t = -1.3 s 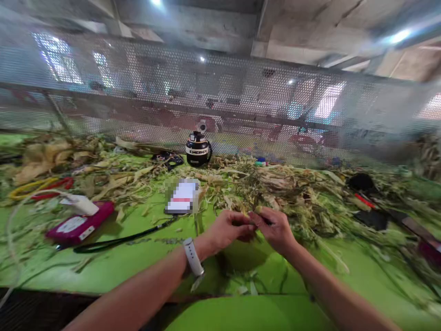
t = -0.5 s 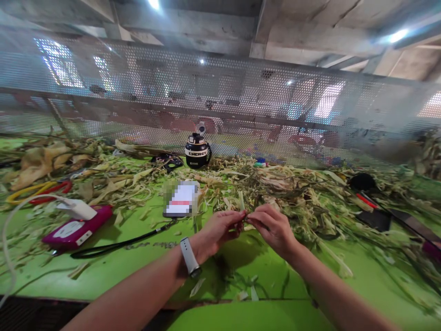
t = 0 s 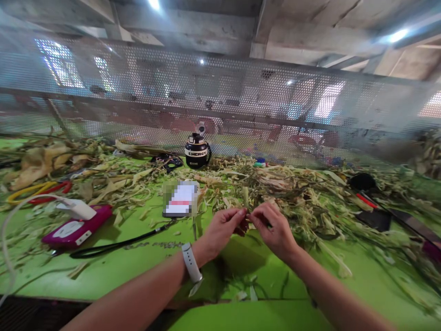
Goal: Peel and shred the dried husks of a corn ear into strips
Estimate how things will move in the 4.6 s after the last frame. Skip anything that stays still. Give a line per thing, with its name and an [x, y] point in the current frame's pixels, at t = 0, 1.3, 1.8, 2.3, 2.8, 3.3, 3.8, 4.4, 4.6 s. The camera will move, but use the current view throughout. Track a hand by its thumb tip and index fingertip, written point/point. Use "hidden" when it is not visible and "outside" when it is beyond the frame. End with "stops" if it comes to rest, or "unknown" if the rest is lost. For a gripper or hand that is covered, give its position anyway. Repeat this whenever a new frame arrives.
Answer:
left hand: [250, 212]/[248, 224] [256, 228]/[249, 239] [254, 225]/[248, 235] [253, 220]/[249, 217] [247, 215]/[242, 212] [246, 215]/[245, 212] [254, 217]/[249, 221] [255, 226]/[247, 231] [255, 224]/[246, 230]
right hand: [251, 217]/[252, 221] [249, 215]/[251, 221] [250, 218]/[253, 231] [251, 213]/[257, 226] [252, 217]/[251, 212] [253, 217]/[248, 215] [250, 212]/[251, 213] [249, 215]/[254, 225] [248, 214]/[253, 224]

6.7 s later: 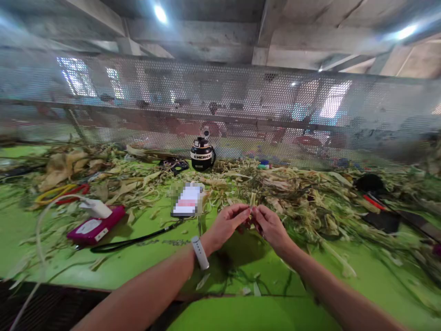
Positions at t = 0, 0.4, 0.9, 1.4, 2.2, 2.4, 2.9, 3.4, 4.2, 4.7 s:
thin corn husk strip: [252, 208] [253, 208] [240, 203] [241, 205] [245, 206] [247, 209] [245, 208] [247, 208] [252, 213] [253, 212]
left hand: [250, 209]/[253, 210] [252, 213]/[253, 216] [239, 198]/[238, 201] [243, 201]/[241, 203] [246, 203]/[242, 203] [248, 206]/[244, 206] [245, 204]/[241, 202] [246, 205]/[243, 204] [255, 214]/[249, 212] [254, 214]/[253, 213]
right hand: [252, 208]/[255, 221] [252, 210]/[252, 222] [275, 221]/[277, 219] [278, 228]/[280, 226] [261, 229]/[267, 223] [258, 230]/[264, 224] [267, 216]/[275, 219] [274, 224]/[279, 222] [253, 217]/[252, 224] [253, 215]/[254, 225]

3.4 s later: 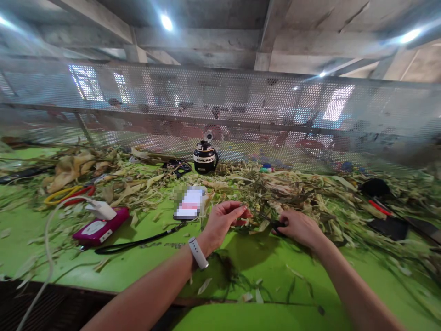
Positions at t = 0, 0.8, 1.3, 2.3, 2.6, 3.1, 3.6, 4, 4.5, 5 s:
thin corn husk strip: [249, 212] [254, 217] [255, 216] [249, 215] [249, 213] [251, 214] [277, 201] [285, 195] [293, 190] [287, 195]
left hand: [247, 209]/[245, 208] [257, 218]/[251, 216] [256, 218]/[255, 217] [251, 214]/[249, 220] [253, 214]/[250, 219] [252, 214]/[250, 216] [234, 212]/[230, 214] [231, 217]/[229, 213] [231, 200]/[230, 199] [237, 215]/[237, 207]
right hand: [276, 228]/[281, 226] [255, 221]/[253, 228] [255, 220]/[256, 229] [253, 220]/[247, 218] [252, 221]/[244, 213] [250, 218]/[246, 223] [279, 200]/[275, 202] [288, 195]/[284, 199] [297, 193]/[291, 196] [289, 196]/[284, 199]

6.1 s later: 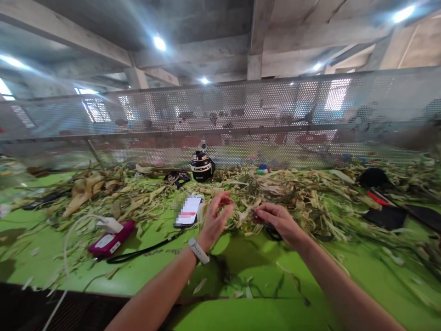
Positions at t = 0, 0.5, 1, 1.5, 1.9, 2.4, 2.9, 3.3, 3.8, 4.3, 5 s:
pale corn husk piece: [245, 216] [246, 225] [248, 230] [248, 228] [246, 228] [247, 227] [246, 225] [250, 224] [249, 222] [245, 220] [239, 233]
left hand: [232, 206]/[234, 195] [246, 231]/[243, 219] [248, 233]/[243, 226] [247, 227]/[247, 220] [248, 233]/[254, 225] [249, 231]/[246, 231] [248, 232]/[248, 223] [250, 231]/[249, 225] [247, 223]/[247, 226] [245, 223]/[243, 226] [243, 234]/[239, 238]
right hand: [256, 212]/[254, 216] [252, 220]/[253, 225] [250, 224]/[251, 228] [250, 222]/[250, 227] [248, 223]/[252, 230] [247, 224]/[252, 230] [248, 224]/[253, 230] [249, 228]/[251, 233] [248, 226]/[246, 232] [245, 226]/[246, 220] [244, 238]/[243, 242]

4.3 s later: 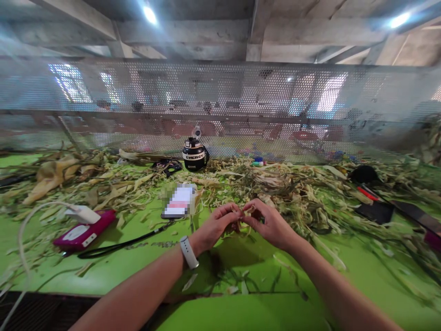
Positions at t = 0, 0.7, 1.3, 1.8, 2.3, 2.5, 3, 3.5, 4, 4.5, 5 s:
pale corn husk piece: [243, 211] [237, 226] [243, 218] [239, 223] [241, 211] [244, 208] [243, 210] [240, 208] [243, 212] [244, 210] [241, 214]
left hand: [243, 215]/[240, 219] [241, 227]/[235, 231] [242, 225]/[247, 215] [234, 231]/[241, 225] [238, 212]/[234, 204] [240, 212]/[238, 223] [246, 209]/[250, 213] [242, 207]/[246, 211] [246, 208]/[246, 217] [246, 209]/[245, 218] [248, 212]/[247, 216]
right hand: [243, 219]/[243, 212] [242, 231]/[239, 235] [246, 222]/[247, 226] [245, 228]/[245, 233] [245, 214]/[246, 218] [245, 213]/[246, 217] [245, 217]/[241, 219] [240, 223]/[240, 224] [247, 213]/[247, 207] [248, 210]/[246, 209] [248, 214]/[238, 204]

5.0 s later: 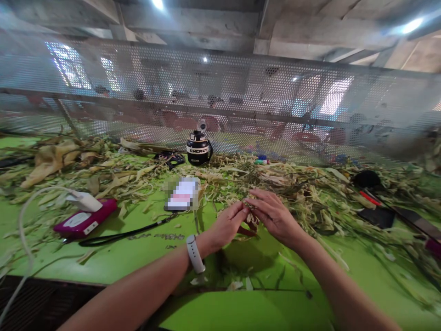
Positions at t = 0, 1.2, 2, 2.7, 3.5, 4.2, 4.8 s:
pale corn husk piece: [248, 211] [257, 212] [252, 218] [252, 220] [255, 223] [257, 219] [256, 218]
left hand: [256, 209]/[254, 214] [257, 215]/[258, 214] [258, 228]/[250, 221] [249, 210]/[235, 223] [254, 225]/[256, 240] [256, 219]/[255, 230] [256, 223]/[250, 231]
right hand: [255, 211]/[244, 201] [262, 214]/[257, 211] [257, 223]/[252, 220] [257, 227]/[250, 223] [259, 230]/[252, 225] [264, 223]/[256, 217] [261, 225]/[257, 217]

